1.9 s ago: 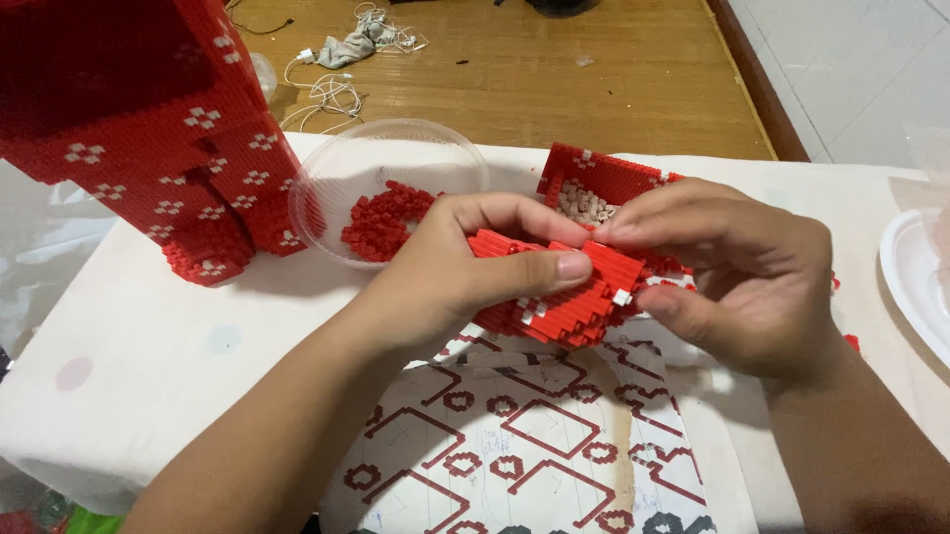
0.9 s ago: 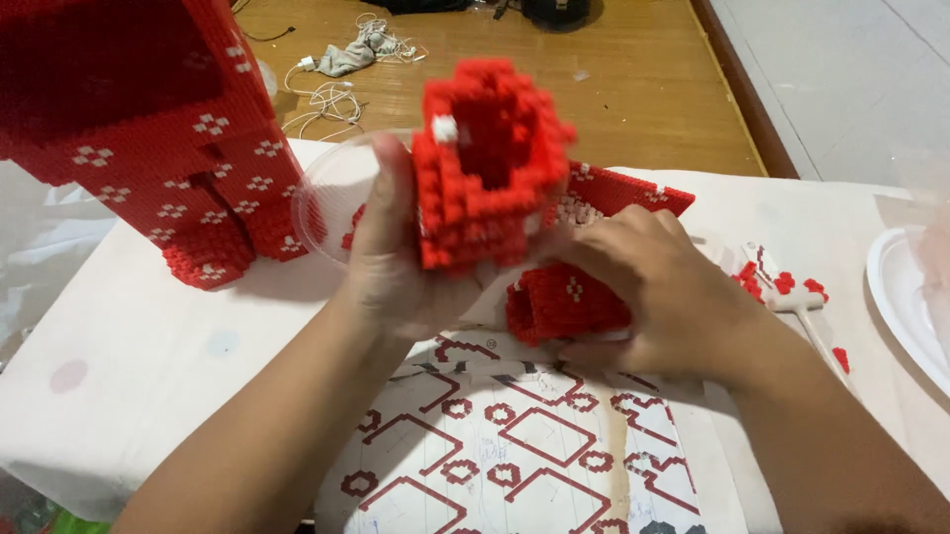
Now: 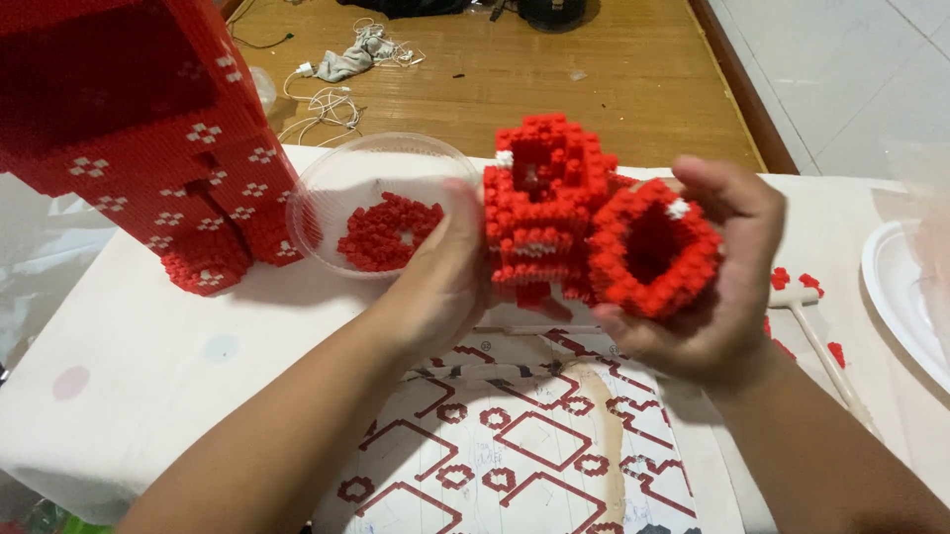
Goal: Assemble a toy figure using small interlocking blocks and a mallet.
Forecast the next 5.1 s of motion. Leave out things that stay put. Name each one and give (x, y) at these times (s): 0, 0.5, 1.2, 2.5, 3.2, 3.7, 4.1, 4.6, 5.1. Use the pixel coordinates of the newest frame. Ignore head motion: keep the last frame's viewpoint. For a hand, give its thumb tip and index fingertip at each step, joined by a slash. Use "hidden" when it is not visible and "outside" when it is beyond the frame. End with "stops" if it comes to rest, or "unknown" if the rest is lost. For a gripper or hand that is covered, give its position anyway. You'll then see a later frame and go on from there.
hollow red block figure part with white flowers: (542, 208) (527, 226) (508, 217) (392, 158) (473, 184) (470, 193) (440, 198) (480, 230) (483, 231)
hollow red block figure part with wider rectangular opening: (653, 249) (676, 211) (645, 218) (561, 319) (557, 332) (557, 332) (600, 273) (614, 221) (615, 223)
left hand: (458, 186)/(588, 197) (550, 296)/(543, 181) (534, 277)/(527, 181) (451, 201)/(404, 159) (507, 234)/(471, 154) (497, 238)/(472, 167) (465, 246)/(426, 149) (500, 283)/(477, 179) (500, 285)/(490, 188)
right hand: (608, 314)/(693, 176) (657, 275)/(738, 120) (599, 273)/(708, 144) (543, 375)/(527, 264) (712, 225)/(729, 255) (567, 360)/(542, 282) (586, 315)/(569, 224) (612, 302)/(659, 163) (611, 300)/(656, 165)

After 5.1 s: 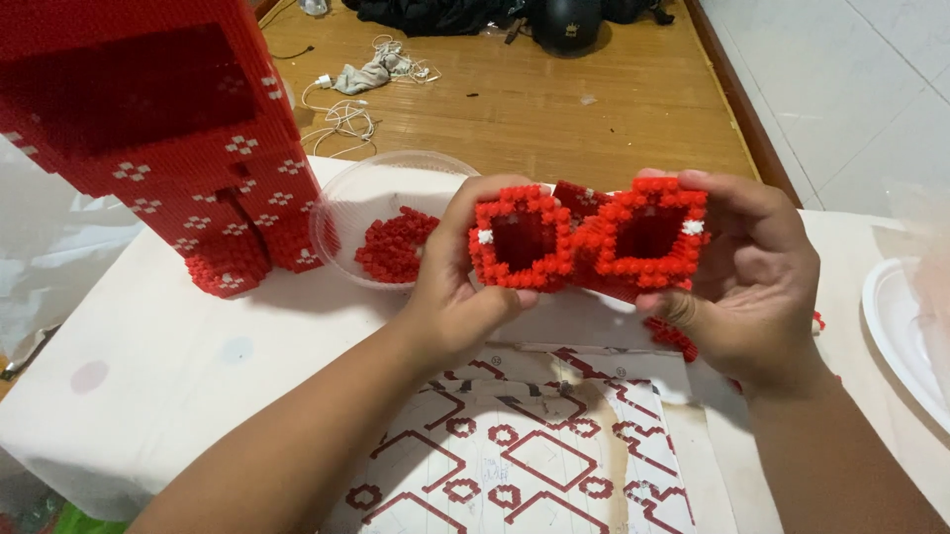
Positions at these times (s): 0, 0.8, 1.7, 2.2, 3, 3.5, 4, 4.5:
hollow red block figure part with white flowers: (522, 237) (519, 241) (519, 239) (518, 243) (497, 219) (514, 229) (523, 228) (514, 233)
hollow red block figure part with wider rectangular opening: (647, 237) (638, 244) (631, 253) (632, 255) (626, 303) stops
left hand: (536, 289)/(532, 198) (501, 290)/(510, 184) (507, 290)/(538, 204) (508, 294)/(534, 202) (497, 226)/(516, 201) (520, 253)/(514, 194) (524, 254)/(529, 181) (517, 244)/(531, 199)
right hand: (641, 309)/(690, 185) (634, 324)/(679, 179) (622, 352)/(679, 195) (621, 355)/(675, 199) (713, 176)/(707, 198) (692, 252)/(707, 274) (702, 272)/(703, 289) (745, 279)/(757, 297)

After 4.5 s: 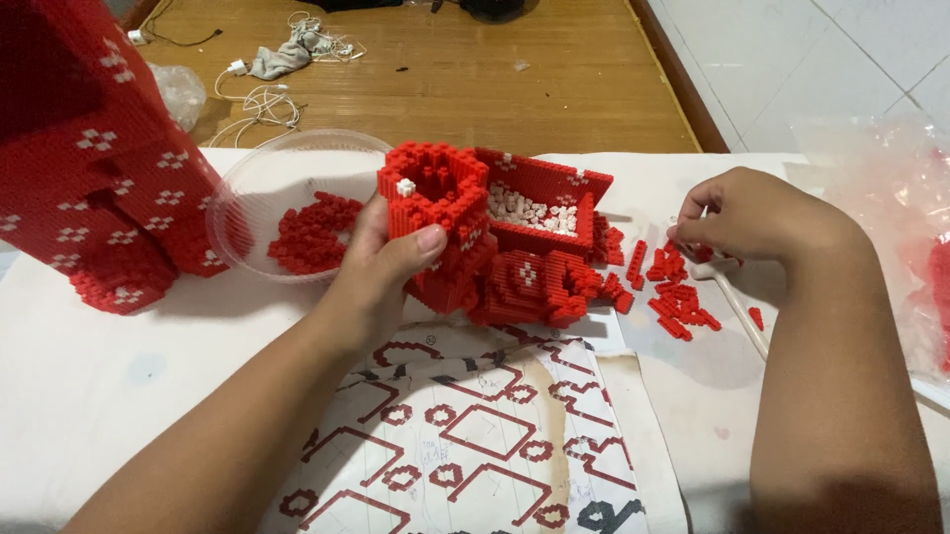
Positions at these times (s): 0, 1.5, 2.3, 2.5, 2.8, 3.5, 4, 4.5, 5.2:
hollow red block figure part with white flowers: (439, 220) (443, 232) (445, 226) (456, 272) (479, 266) (503, 276) stops
small red interlocking block: hidden hidden hidden hidden (614, 291) (524, 325) (534, 322) (531, 326) (531, 317)
left hand: (441, 233)/(455, 181) (447, 252)/(444, 193) (474, 279)/(439, 190) (512, 339)/(496, 211) (539, 323)/(503, 204) (523, 392)/(512, 210) (527, 393)/(515, 210) (532, 380)/(518, 211) (533, 377)/(514, 210)
right hand: (680, 238)/(693, 254) (677, 306)/(688, 303) (677, 320)/(696, 314) (663, 291)/(677, 299) (594, 306)/(612, 289) (529, 344)/(531, 305) (545, 338)/(549, 302) (543, 340)/(543, 305) (536, 324)/(542, 298)

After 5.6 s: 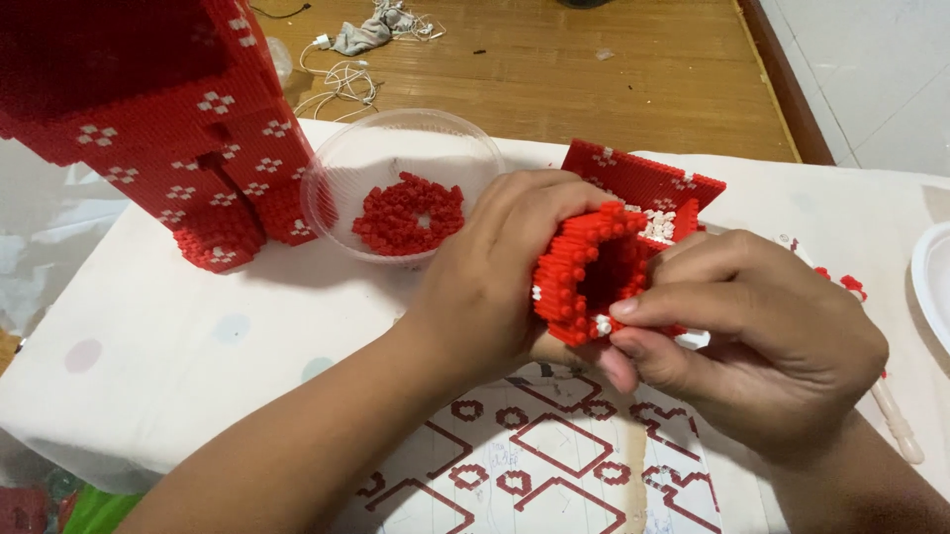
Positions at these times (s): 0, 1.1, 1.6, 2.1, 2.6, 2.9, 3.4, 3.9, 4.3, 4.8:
hollow red block figure part with white flowers: (591, 274) (623, 290) (624, 305) (648, 296) (645, 295) (636, 283) (490, 171) (548, 199) (560, 209) (552, 222)
hollow red block figure part with wider rectangular opening: hidden hidden hidden hidden hidden hidden (601, 298) (708, 228) (717, 219) (698, 235)
left hand: (620, 356)/(599, 203) (569, 305)/(636, 226) (572, 326)/(629, 246) (600, 296)/(596, 216) (595, 287)/(598, 227) (583, 278)/(599, 207) (427, 146)/(515, 141) (504, 197)/(580, 173) (508, 181)/(569, 175) (506, 201)/(554, 186)
right hand: (604, 338)/(629, 306) (576, 378)/(623, 209) (582, 400)/(613, 226) (607, 380)/(634, 210) (595, 371)/(644, 218) (593, 399)/(642, 208) (596, 341)/(595, 278) (632, 304)/(716, 156) (686, 275)/(744, 163) (659, 288)/(717, 171)

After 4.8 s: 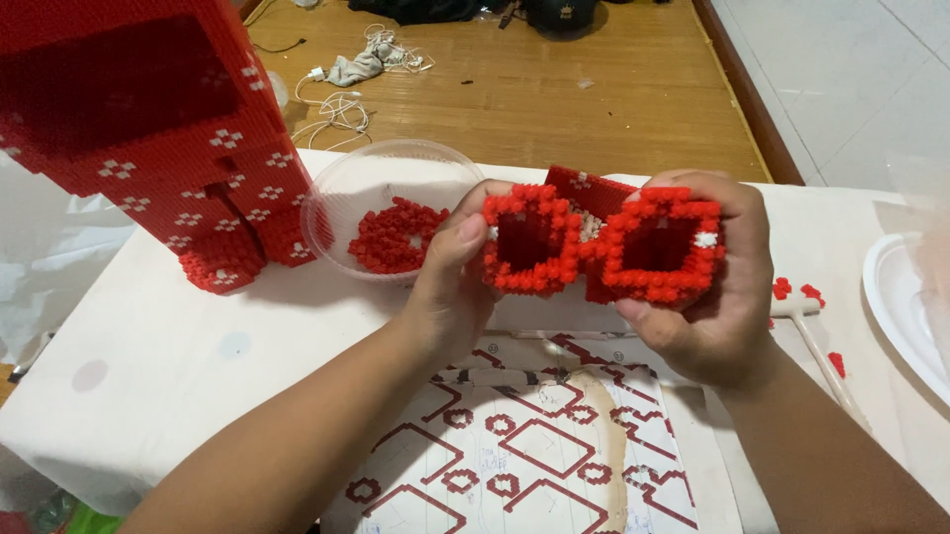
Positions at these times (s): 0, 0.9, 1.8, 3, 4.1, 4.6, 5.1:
hollow red block figure part with white flowers: (531, 240) (515, 237) (435, 171) (456, 181) (496, 241) (515, 281) (513, 284)
hollow red block figure part with wider rectangular opening: (656, 249) (653, 256) (582, 337) (572, 328) stops
small red interlocking block: hidden hidden hidden hidden hidden (661, 344) (559, 308)
left hand: (489, 222)/(533, 208) (469, 212)/(538, 205) (346, 190)/(465, 121) (387, 203)/(499, 176) (520, 287)/(522, 221) (546, 342)/(536, 249) (551, 345)/(518, 239)
right hand: (631, 299)/(676, 193) (618, 319)/(662, 198) (566, 395)/(546, 292) (700, 257)/(739, 285) (678, 331)/(685, 337) (695, 359)/(675, 355) (558, 334)/(563, 303)

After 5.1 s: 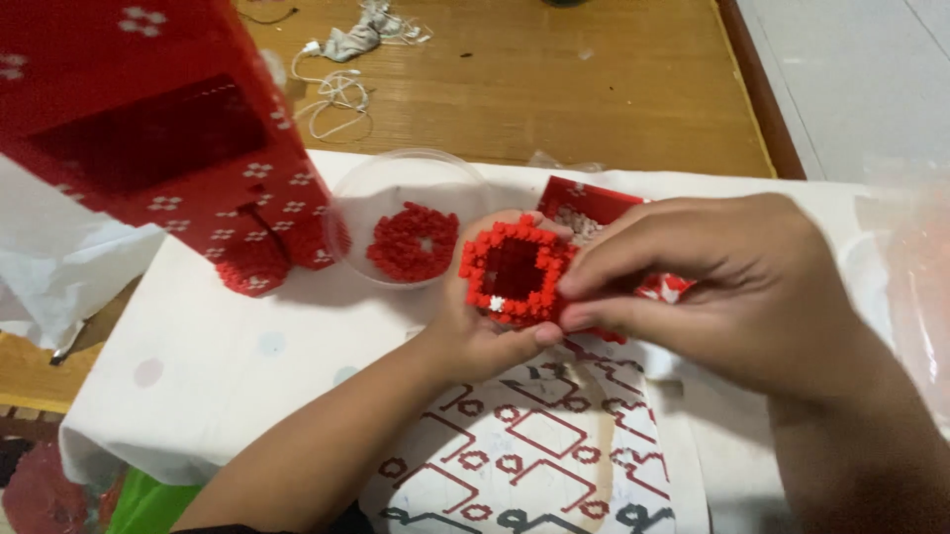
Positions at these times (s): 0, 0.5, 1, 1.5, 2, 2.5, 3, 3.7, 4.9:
hollow red block figure part with white flowers: (515, 271) (463, 263) (453, 240) (476, 265) (491, 276) (494, 283) (495, 281) (513, 276) (543, 280)
small red interlocking block: (564, 303) (502, 280) (482, 263) hidden hidden hidden hidden hidden hidden
left hand: (554, 335)/(520, 223) (500, 340)/(461, 212) (491, 295)/(500, 217) (491, 346)/(474, 219) (499, 367)/(489, 218) (504, 371)/(489, 220) (510, 368)/(490, 220) (519, 357)/(523, 230) (511, 274)/(583, 243)
right hand: (563, 329)/(568, 297) (499, 293)/(508, 262) (521, 265)/(480, 242) (524, 318)/(529, 291) (536, 335)/(550, 309) (546, 344)/(551, 318) (547, 334)/(552, 314) (585, 328)/(565, 317) (689, 235)/(661, 189)

